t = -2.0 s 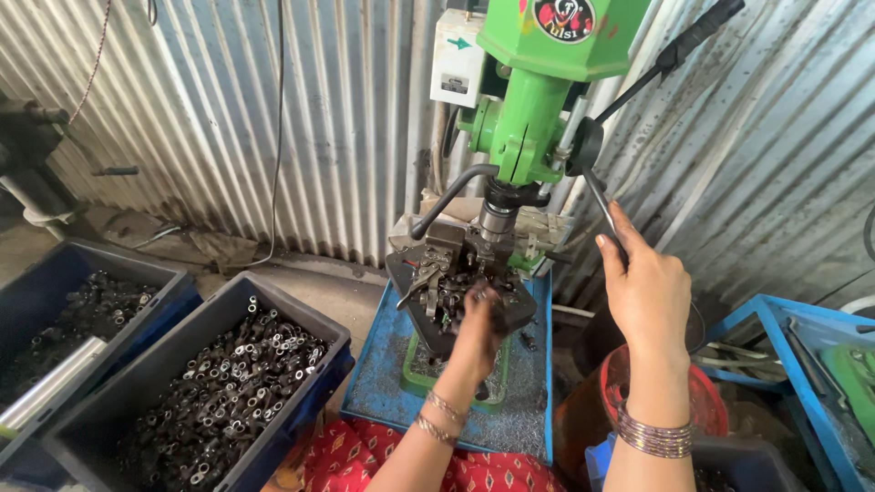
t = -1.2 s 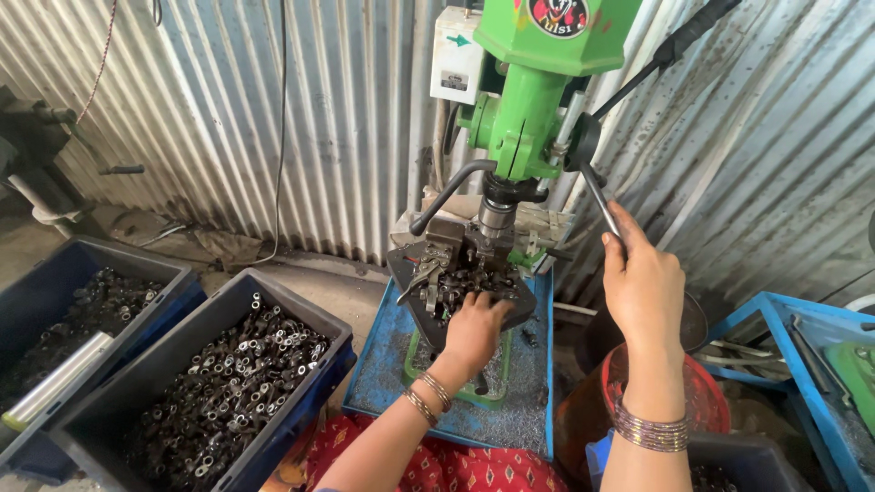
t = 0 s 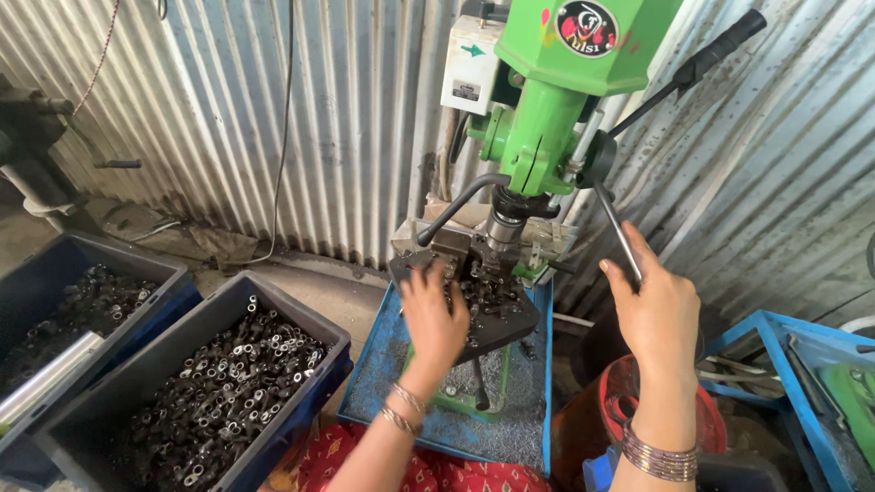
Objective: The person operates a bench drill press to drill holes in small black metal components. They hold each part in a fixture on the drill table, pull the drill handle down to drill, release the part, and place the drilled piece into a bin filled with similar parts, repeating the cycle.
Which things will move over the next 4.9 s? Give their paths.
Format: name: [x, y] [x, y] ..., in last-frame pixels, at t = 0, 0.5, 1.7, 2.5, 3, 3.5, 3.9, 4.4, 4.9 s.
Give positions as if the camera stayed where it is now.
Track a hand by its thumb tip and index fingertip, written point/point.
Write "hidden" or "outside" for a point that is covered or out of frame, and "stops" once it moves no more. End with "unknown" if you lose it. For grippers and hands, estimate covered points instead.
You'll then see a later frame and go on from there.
drill press feed handle: [604, 202] [606, 187] [587, 194] stops
metal fixture clamp lever: [429, 283] [448, 279] stops
left hand: [453, 289]/[442, 264] [420, 212]/[413, 215] [422, 217]/[412, 238] [419, 217]/[408, 230] stops
right hand: [605, 264]/[627, 225] [608, 248]/[634, 212] [588, 239]/[608, 219] [586, 239]/[605, 233] [586, 240]/[603, 244] [583, 237]/[598, 239] [580, 236]/[595, 238] [579, 234]/[592, 235] [581, 226]/[597, 221]

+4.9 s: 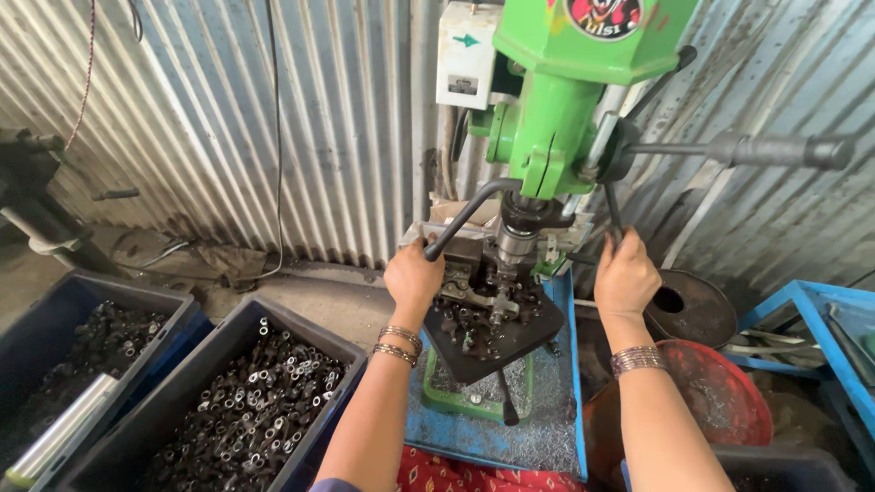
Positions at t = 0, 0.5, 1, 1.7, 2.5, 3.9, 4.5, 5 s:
drill press feed handle: [611, 197] [629, 218] [663, 232] [674, 235] [685, 236] [650, 227] [638, 218] [624, 209]
metal fixture clamp lever: [465, 294] [441, 313] [441, 313] [441, 313] [441, 313] [441, 313] [474, 308] [461, 306]
small black metal component: [506, 287] [506, 287] [514, 303] hidden hidden hidden hidden hidden
small black metal component: hidden hidden hidden hidden [557, 322] [509, 296] [505, 288] [505, 288]
left hand: [433, 235]/[425, 247] [396, 281]/[384, 269] [525, 313]/[495, 291] [687, 434]/[711, 449] [588, 339]/[573, 331] [506, 298]/[513, 292] [452, 270]/[433, 248] [450, 255]/[439, 236]
right hand: [608, 234]/[627, 228] [632, 278]/[660, 279] [690, 298]/[701, 307] [698, 297]/[709, 308] [710, 301]/[723, 318] [676, 290]/[686, 301] [666, 284]/[680, 295] [635, 272]/[670, 280]

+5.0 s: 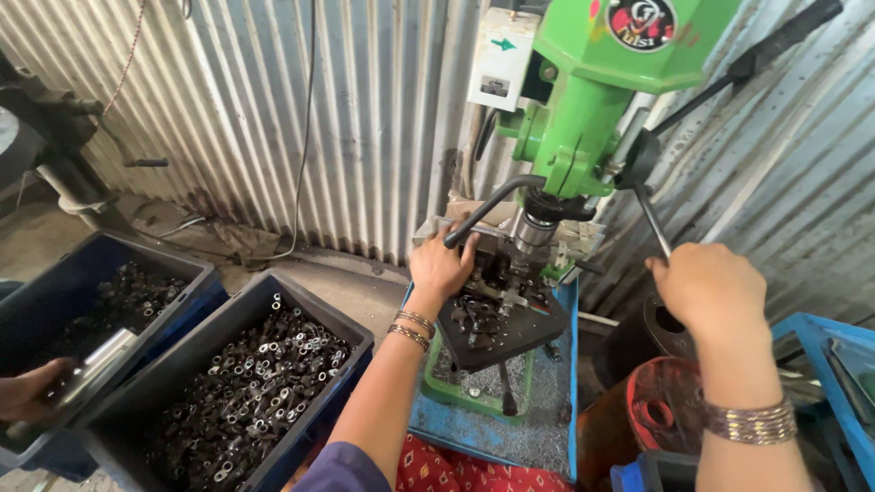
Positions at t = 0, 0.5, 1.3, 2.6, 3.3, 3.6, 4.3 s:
drill press feed handle: [645, 204] [630, 205] [623, 202] stops
left hand: [475, 236]/[464, 218] [470, 240]/[454, 248] [473, 234]/[446, 259] [472, 235]/[455, 251] [473, 234]/[453, 254] [471, 233]/[451, 252] [472, 233]/[455, 246]
right hand: [650, 263]/[682, 274] [629, 245]/[651, 259] [620, 233]/[635, 253] [624, 235]/[638, 247] [625, 234]/[637, 246] [622, 235]/[636, 244] [622, 234]/[635, 238]

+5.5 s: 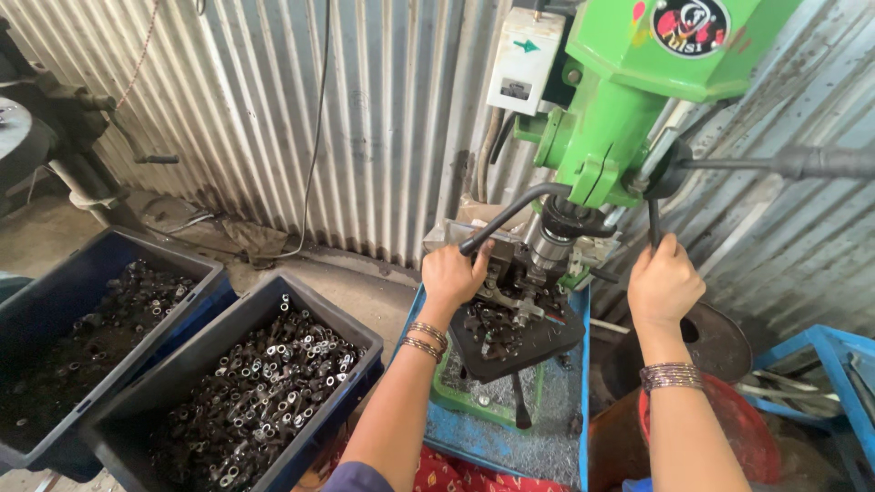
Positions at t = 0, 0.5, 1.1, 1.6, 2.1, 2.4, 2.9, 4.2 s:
drill press feed handle: [654, 212] [661, 221] [691, 242] [698, 243] [697, 244] [697, 243] [699, 244] [683, 225]
metal fixture clamp lever: [495, 295] [493, 301] [470, 317] [470, 317] [470, 317] [470, 317] [470, 317] [505, 307]
small black metal component: [532, 290] [532, 290] [543, 316] [573, 378] hidden hidden hidden hidden
small black metal component: hidden hidden hidden hidden hidden [518, 377] [537, 316] [539, 295]
left hand: [492, 243]/[470, 261] [487, 259]/[469, 233] [555, 326]/[533, 307] [583, 395]/[575, 374] [525, 411]/[513, 372] [544, 409]/[532, 384] [533, 311]/[541, 307] [508, 257]/[487, 246]
right hand: [648, 246]/[664, 243] [656, 264]/[673, 273] [689, 288]/[702, 296] [695, 288]/[708, 298] [692, 288]/[706, 297] [692, 287]/[706, 297] [696, 288]/[709, 296] [683, 272]/[699, 284]

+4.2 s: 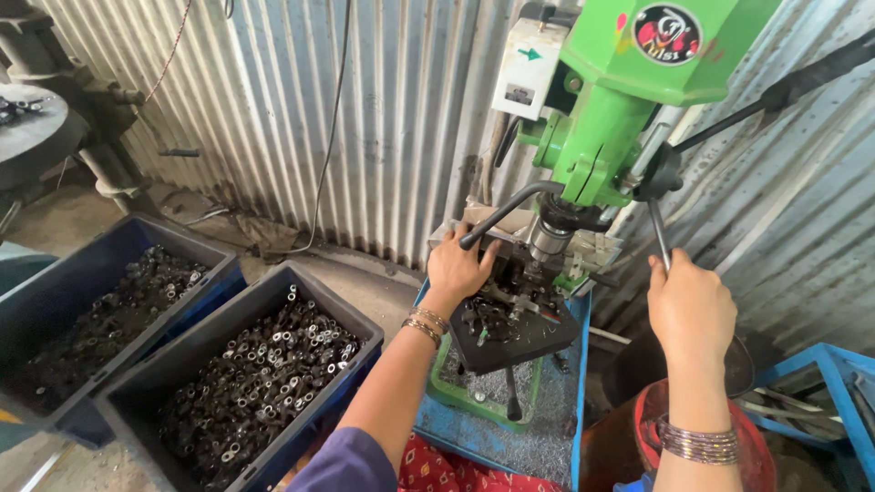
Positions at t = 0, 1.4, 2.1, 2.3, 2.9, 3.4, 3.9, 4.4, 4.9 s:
drill press feed handle: [656, 216] [647, 216] [650, 218] [650, 218] [645, 215] [642, 214] [643, 214] [638, 209] [639, 208]
left hand: [499, 244]/[480, 234] [490, 234]/[476, 245] [492, 236]/[476, 251] [492, 236]/[478, 249] [488, 233]/[473, 249] [485, 233]/[473, 246] [486, 232]/[476, 241] [481, 229]/[472, 231] [473, 228]/[471, 218]
right hand: [654, 258]/[670, 271] [645, 253]/[656, 264] [647, 253]/[660, 263] [648, 254]/[660, 263] [641, 252]/[654, 260] [639, 251]/[653, 253] [640, 248]/[653, 253] [635, 244]/[646, 259] [635, 253]/[644, 266]

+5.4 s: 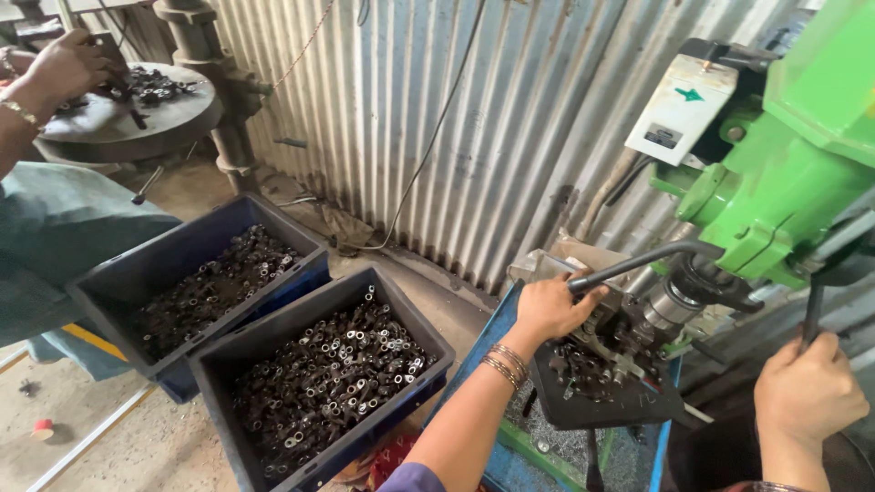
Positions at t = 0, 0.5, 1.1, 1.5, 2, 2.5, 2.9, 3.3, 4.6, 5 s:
drill press feed handle: [815, 301] [813, 301] [841, 320] [865, 332] outside outside outside outside outside outside
metal fixture clamp lever: [597, 346] [595, 345] [574, 339] [565, 352] stops
small black metal component: [637, 346] [637, 346] [633, 375] [631, 395] [616, 365] outside hidden hidden hidden hidden
small black metal component: hidden hidden hidden hidden hidden hidden hidden [627, 422] [644, 364] [663, 367]
left hand: [605, 293]/[590, 272] [604, 294]/[584, 273] [580, 355]/[571, 326] [644, 403]/[645, 378] [650, 376]/[639, 348] outside/[718, 463] outside [644, 481]/[646, 432] [644, 361]/[625, 346] [653, 395]/[644, 364]
right hand: [798, 356]/[808, 369] [795, 356]/[804, 375] [832, 373]/[851, 384] [858, 382]/[870, 396] [874, 388]/outside [872, 384]/outside outside outside [874, 392]/outside outside

